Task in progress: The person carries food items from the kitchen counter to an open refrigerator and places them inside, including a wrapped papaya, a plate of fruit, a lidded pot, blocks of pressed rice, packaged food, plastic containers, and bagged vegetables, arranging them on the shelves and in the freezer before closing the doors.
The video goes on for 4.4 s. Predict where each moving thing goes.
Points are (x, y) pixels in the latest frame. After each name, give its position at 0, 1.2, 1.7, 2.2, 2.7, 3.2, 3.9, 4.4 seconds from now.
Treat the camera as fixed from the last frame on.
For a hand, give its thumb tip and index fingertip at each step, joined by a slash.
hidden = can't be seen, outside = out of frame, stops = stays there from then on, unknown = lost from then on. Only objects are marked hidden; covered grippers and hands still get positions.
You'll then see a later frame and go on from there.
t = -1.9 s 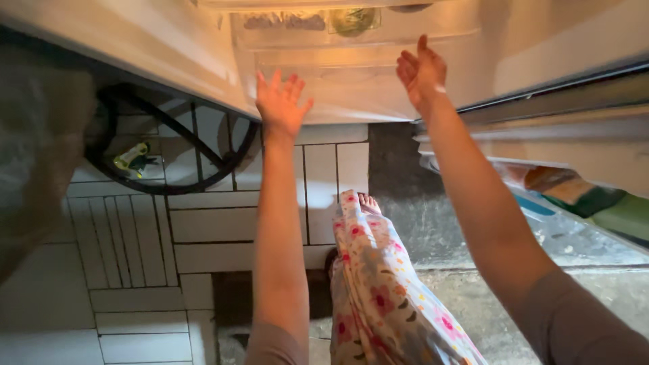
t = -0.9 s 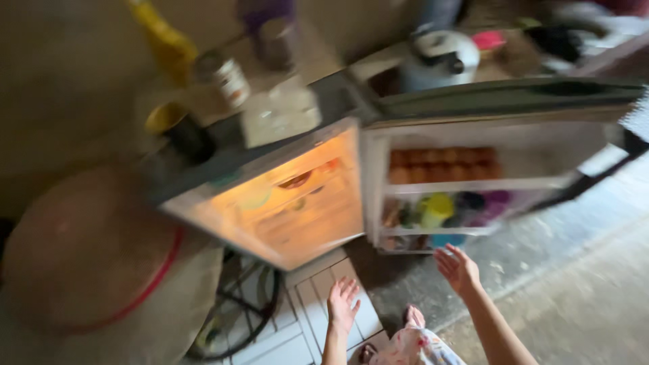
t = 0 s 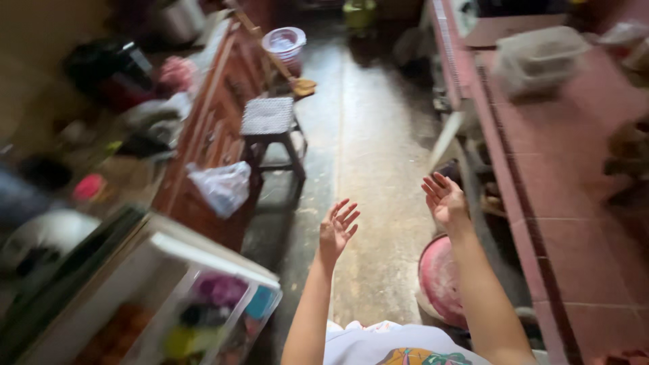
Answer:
large square clear container of vegetables: (537, 71) (537, 71) (508, 21) (494, 35) (469, 53) (410, 128) (270, 342) outside
small rectangular clear food container: (542, 49) (512, 42) (532, 111) (533, 124) (533, 124) (533, 124) hidden hidden
left hand: (334, 206)/(347, 200) (466, 69)/(459, 71) (460, 83)/(456, 80) (444, 100)/(442, 98) (409, 119)/(407, 116) (373, 185)/(367, 179) outside/(295, 351) outside
right hand: (448, 179)/(437, 175) (510, 76)/(509, 82) (534, 143)/(534, 148) (531, 146)/(546, 149) (467, 127)/(466, 127) (434, 172)/(428, 172) (341, 298)/(334, 307) outside

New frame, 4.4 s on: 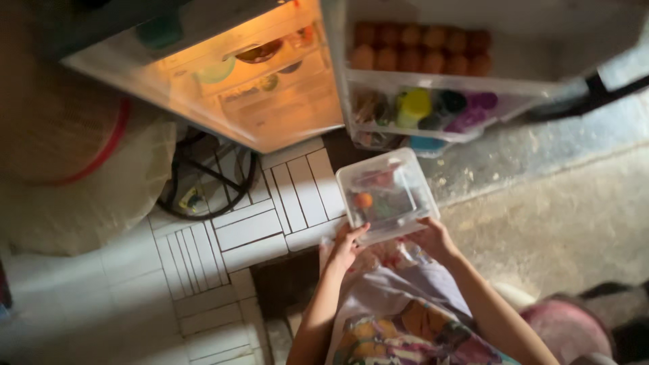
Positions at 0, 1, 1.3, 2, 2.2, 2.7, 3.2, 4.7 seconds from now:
large square clear container of vegetables: (386, 197) (304, 112) (301, 88) (297, 66) (297, 60) (300, 58) (300, 58) hidden
left hand: (367, 227)/(363, 222) (289, 138)/(287, 136) (286, 115)/(286, 109) (279, 83)/(276, 78) (281, 68)/(274, 64) (277, 71)/(279, 70) (300, 130)/(312, 131) (619, 349)/(620, 361)
right hand: (424, 220)/(409, 224) (326, 127)/(323, 127) (321, 102)/(317, 103) (317, 72)/(313, 73) (318, 60)/(317, 62) (323, 57)/(324, 61) (344, 143)/(341, 144) outside

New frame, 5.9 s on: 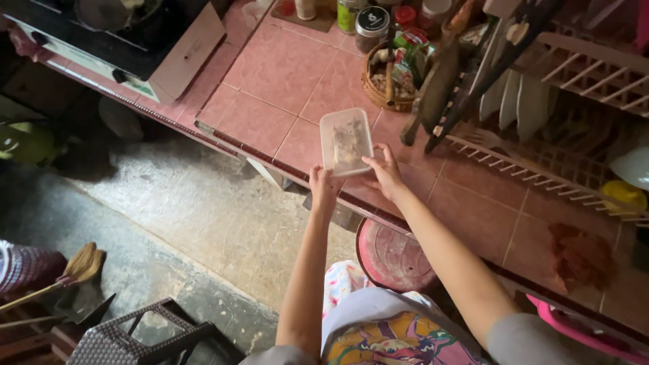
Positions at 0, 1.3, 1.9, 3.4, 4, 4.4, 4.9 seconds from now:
small rectangular clear food container: (347, 142) outside outside outside outside outside outside
left hand: (338, 174)/(331, 167) outside outside outside outside outside outside
right hand: (366, 161)/(373, 153) outside outside outside outside outside outside

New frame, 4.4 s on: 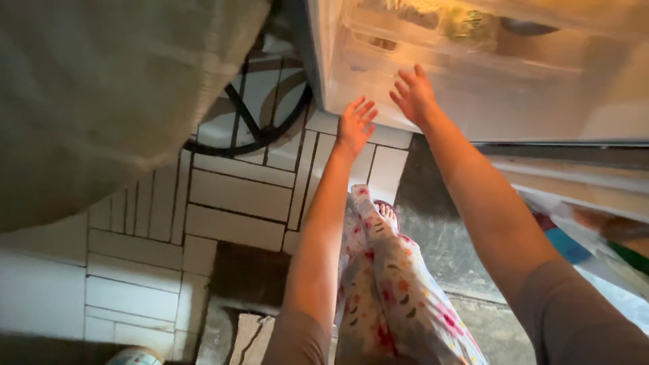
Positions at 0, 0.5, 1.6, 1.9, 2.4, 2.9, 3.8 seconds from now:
left hand: (356, 101)/(365, 96) (349, 188)/(361, 182) outside outside outside outside outside
right hand: (403, 72)/(415, 63) (486, 167)/(473, 161) outside outside outside outside outside

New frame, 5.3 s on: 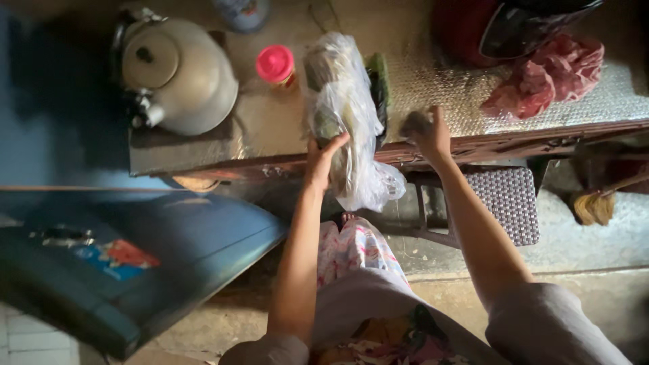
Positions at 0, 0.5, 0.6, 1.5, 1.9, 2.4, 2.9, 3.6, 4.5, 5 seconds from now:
large clear plastic bag of vegetables: (340, 117) (324, 290) (304, 314) outside outside outside (6, 219) outside (50, 156) outside
small plastic-wrapped dark food packet: (417, 126) (363, 279) (335, 290) outside (30, 363) outside (56, 181) (37, 168) (14, 201) (7, 204)
clear plastic crisper drawer: (126, 131) (126, 131) (126, 131) (126, 131) (126, 131) (126, 131) (126, 131) (88, 130) (81, 155) (81, 155)
left hand: (345, 135)/(332, 121) (328, 297)/(324, 260) (308, 323)/(303, 285) outside (70, 354)/(77, 337) (33, 272)/(42, 258) (72, 208)/(75, 202) (53, 197)/(58, 191) (114, 134)/(122, 133) (86, 165)/(90, 166)
right hand: (409, 133)/(429, 108) (381, 242)/(380, 225) (354, 264)/(352, 249) (185, 279)/(187, 284) (147, 273)/(148, 272) (110, 206)/(114, 214) (127, 139)/(134, 140) (113, 126)/(115, 130) (120, 172)/(118, 176) (116, 173)/(114, 176)

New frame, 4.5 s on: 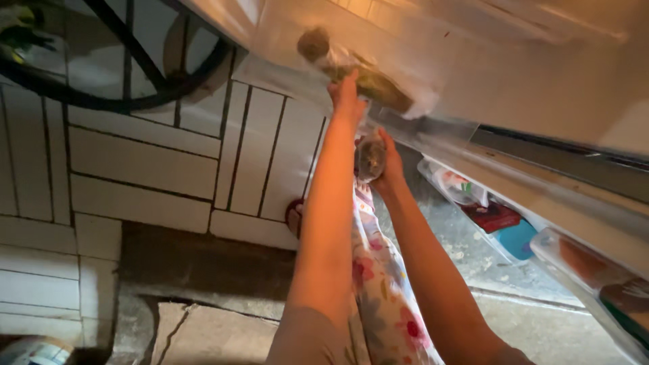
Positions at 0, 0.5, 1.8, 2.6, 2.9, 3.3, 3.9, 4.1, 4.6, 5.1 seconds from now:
large clear plastic bag of vegetables: (363, 76) (346, 85) (346, 85) (346, 85) (346, 85) (346, 85) hidden hidden hidden hidden
small plastic-wrapped dark food packet: (370, 158) (368, 162) (440, 121) (440, 121) (440, 121) (440, 121) hidden hidden hidden hidden
clear plastic crisper drawer: (365, 81) (365, 81) (364, 88) (366, 95) (366, 95) (366, 95) hidden hidden hidden hidden
left hand: (357, 65)/(344, 68) (339, 110)/(308, 116) (348, 82)/(341, 81) (322, 106)/(337, 115) (328, 202)/(344, 196) (468, 331)/(476, 328) outside outside outside outside
right hand: (383, 127)/(366, 135) (385, 130)/(372, 134) (445, 131)/(428, 133) (432, 128)/(416, 133) (436, 215)/(419, 210) outside/(631, 345) outside outside outside outside

